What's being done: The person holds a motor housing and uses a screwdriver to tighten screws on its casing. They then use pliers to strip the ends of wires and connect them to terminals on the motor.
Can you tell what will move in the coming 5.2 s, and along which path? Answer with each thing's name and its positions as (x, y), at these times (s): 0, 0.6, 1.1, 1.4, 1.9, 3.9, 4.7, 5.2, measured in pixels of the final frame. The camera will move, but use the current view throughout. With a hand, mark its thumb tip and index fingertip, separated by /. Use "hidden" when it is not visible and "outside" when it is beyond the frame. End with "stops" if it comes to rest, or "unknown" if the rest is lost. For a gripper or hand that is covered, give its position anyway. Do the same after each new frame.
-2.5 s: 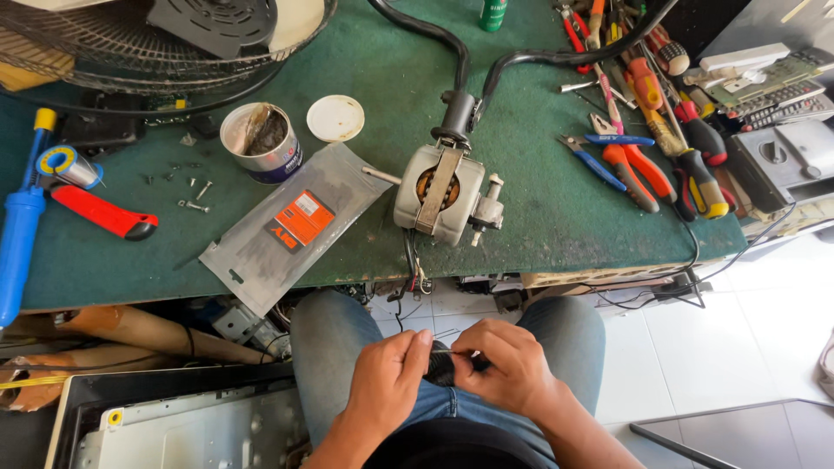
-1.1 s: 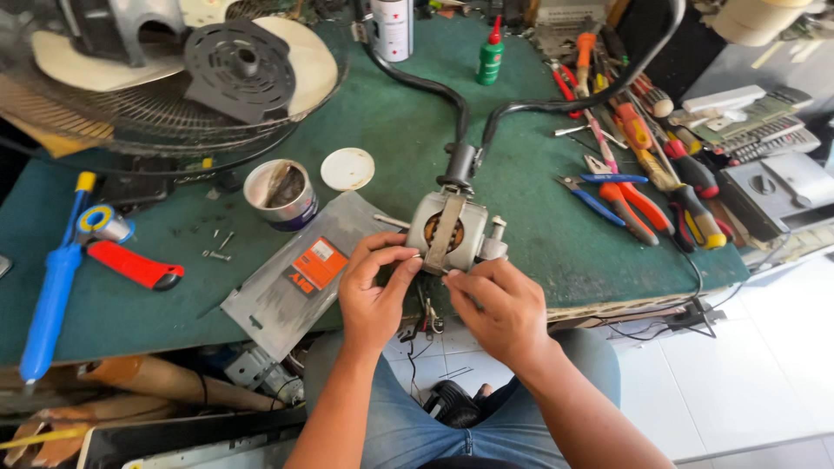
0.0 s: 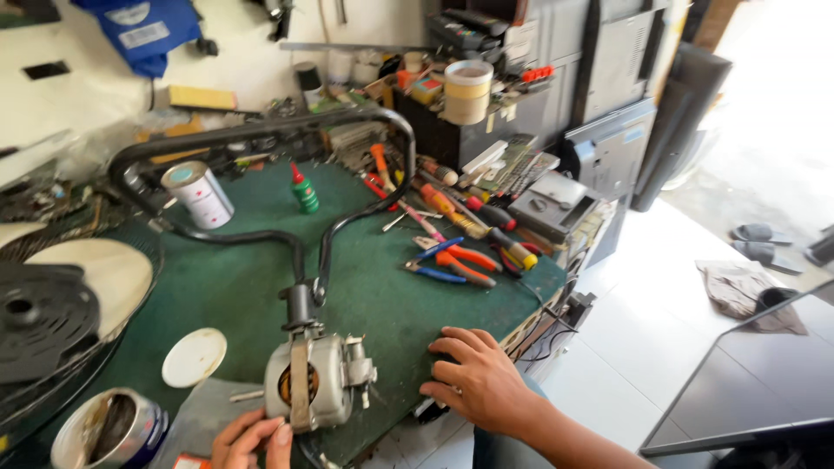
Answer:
long screwdriver with black and yellow handle: (485, 229) (500, 228) (543, 415) (516, 424) (516, 435) (533, 376) (527, 371) (524, 373)
left hand: (286, 425)/(280, 422) (282, 433)/(279, 426) (275, 429)/(276, 422) (273, 430)/(274, 423) (277, 427)/(276, 422) (275, 437)/(274, 431) (279, 430)/(273, 424) (279, 430)/(274, 424)
right hand: (421, 390)/(443, 382) (523, 245)/(523, 248) (591, 433)/(577, 413) (563, 445)/(557, 418) (560, 458)/(552, 424) (582, 402)/(577, 388) (567, 384)/(570, 365) (567, 390)/(566, 369)

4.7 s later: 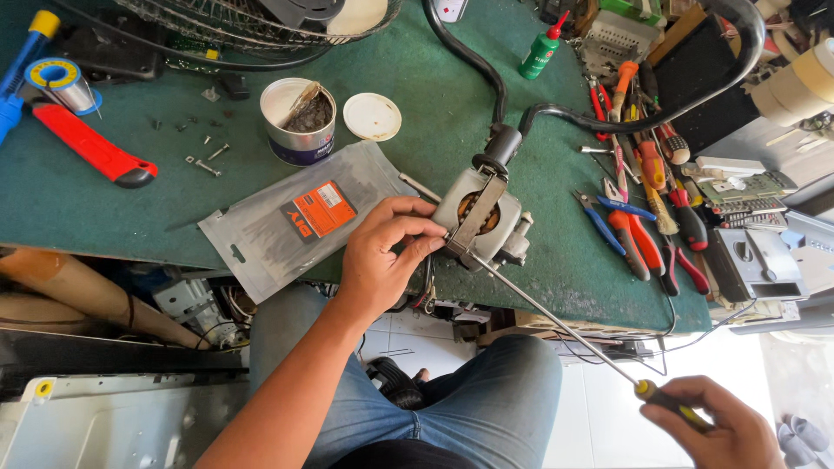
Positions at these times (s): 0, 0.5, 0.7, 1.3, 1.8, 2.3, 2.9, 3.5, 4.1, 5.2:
long screwdriver with black and yellow handle: (612, 366) (613, 366) (613, 363) (610, 363) (608, 366) (611, 371) (606, 365) (604, 367) (592, 357) (594, 362)
left hand: (440, 237)/(443, 229) (440, 238)/(446, 230) (440, 239)/(449, 231) (439, 238)/(448, 232) (441, 237)/(448, 234) (442, 238)/(449, 237) (443, 238)/(450, 236) (446, 241)/(453, 237) (444, 239)/(450, 232) (480, 269)/(446, 242)
right hand: (648, 407)/(665, 398) (649, 412)/(663, 398) (650, 413)/(669, 395) (654, 404)/(661, 395) (647, 412)/(660, 392) (644, 420)/(662, 398) (651, 410)/(659, 398) (640, 410)/(634, 380) (624, 381)/(631, 409) (622, 376)/(629, 409)

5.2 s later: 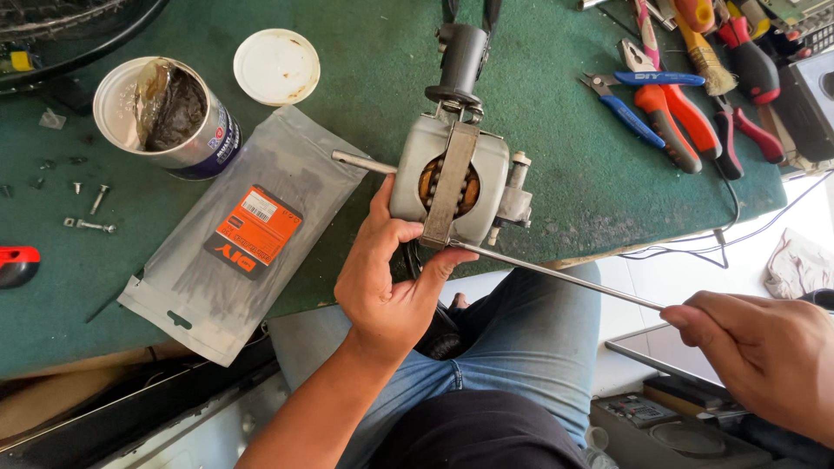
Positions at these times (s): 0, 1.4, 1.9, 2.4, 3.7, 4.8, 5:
grey fan motor on black tubular stand: (450, 184) (460, 175) (460, 175) (460, 175) (460, 175) (437, 167) (408, 156)
long screwdriver with black and yellow handle: (639, 301) (614, 107) stops
small silver bolt: (95, 227) hidden (485, 366) (487, 366) (549, 321) (550, 131) (543, 134)
left hand: (468, 253)/(413, 234) (90, 225)/(99, 226) (485, 380)/(479, 373) (486, 379)/(477, 372) (386, 284)/(377, 282) (484, 229)/(378, 160) (419, 198)/(374, 160)
right hand: (679, 316)/(690, 347) (574, 201)/(591, 176) (498, 398)/(493, 367) (495, 374)/(507, 381) (552, 330)/(560, 328) (576, 152)/(573, 141) (576, 150)/(575, 139)

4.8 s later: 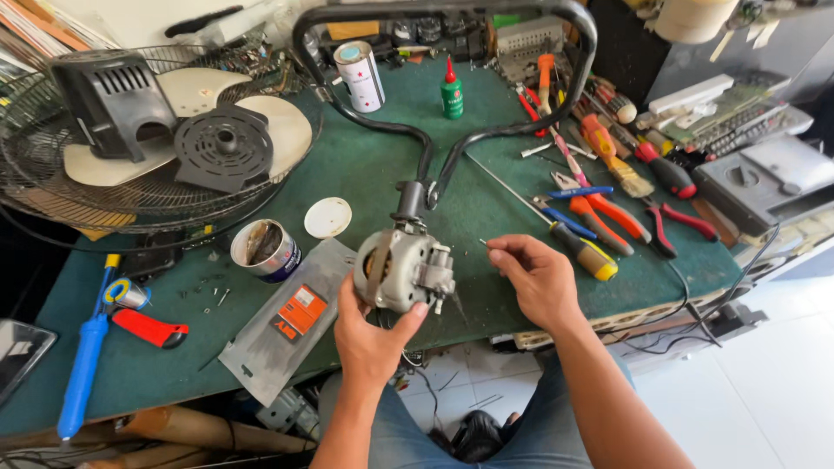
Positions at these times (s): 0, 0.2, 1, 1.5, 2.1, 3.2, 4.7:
grey fan motor on black tubular stand: (395, 270) (388, 266) (361, 263) (366, 261) (373, 263) (466, 276) (564, 278)
small silver bolt: (485, 242) (486, 245) (395, 235) (386, 231) hidden hidden hidden
left hand: (424, 307)/(360, 268) (390, 292)/(367, 271) (337, 286)/(351, 264) (342, 290)/(350, 272) (370, 289)/(351, 267) (388, 315)/(390, 311) (428, 254)/(439, 249)
right hand: (494, 254)/(492, 247) (496, 252)/(494, 246) (399, 227)/(398, 224) (395, 230)/(387, 224) (416, 297)/(407, 250) (521, 265)/(455, 251) (535, 278)/(508, 293)

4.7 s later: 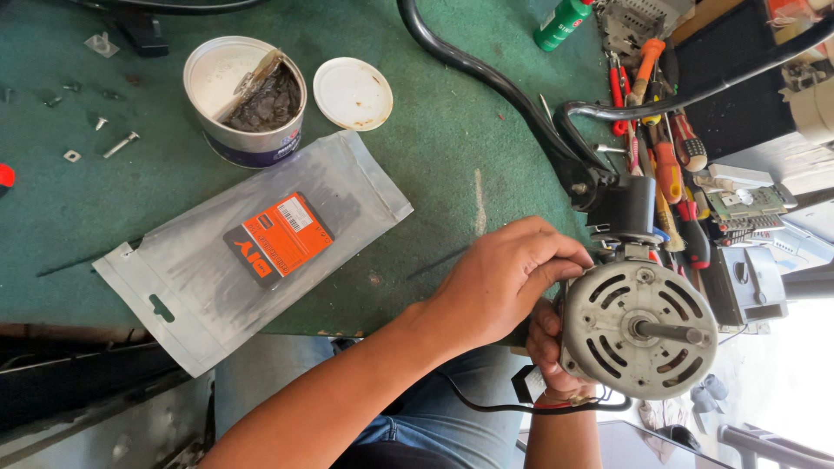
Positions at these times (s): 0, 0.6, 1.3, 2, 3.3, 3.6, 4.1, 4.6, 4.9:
grey fan motor on black tubular stand: (636, 326) (613, 318) (574, 311) (495, 314) (493, 304) (485, 302) (487, 304) (496, 306) (505, 308)
long screwdriver with black and yellow handle: (608, 243) (608, 243) (608, 243) (606, 256) outside outside outside outside outside
left hand: (574, 266)/(586, 263) (576, 282)/(595, 271) (571, 346)/(537, 262) (434, 282)/(531, 278) (484, 270)/(549, 296) (493, 279)/(552, 297) (486, 274)/(551, 297) (452, 268)/(540, 292) (443, 276)/(552, 288)
right hand: (596, 306)/(564, 311) (599, 303)/(553, 308) (637, 345)/(562, 271) (655, 332)/(685, 306) outside unknown

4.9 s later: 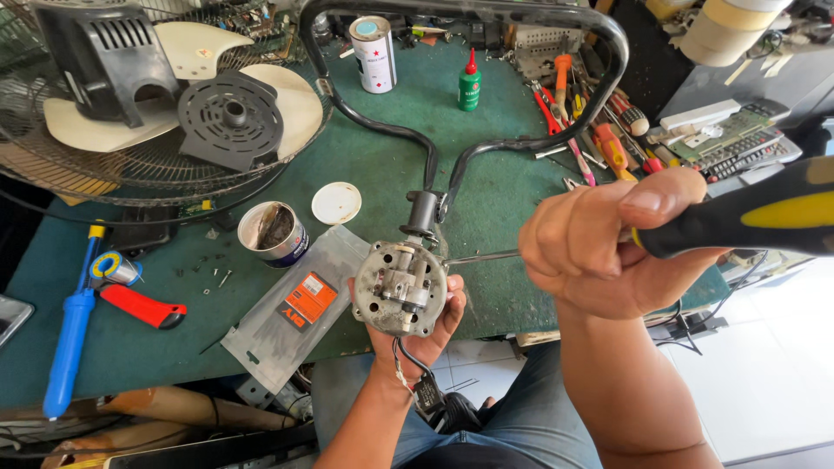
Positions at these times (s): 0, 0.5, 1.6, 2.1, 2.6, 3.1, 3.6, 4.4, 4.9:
long screwdriver with black and yellow handle: (625, 238) (633, 249) (506, 157) (523, 173) (521, 188) (513, 188) (533, 197) (546, 200) (550, 205)
right hand: (722, 243)/(646, 218) (740, 253)/(665, 227) (486, 188)/(473, 176) (467, 214)/(489, 187) (463, 230)/(493, 223) (477, 226)/(495, 189) (475, 233)/(508, 222) (492, 233)/(516, 204) (513, 224)/(526, 216)

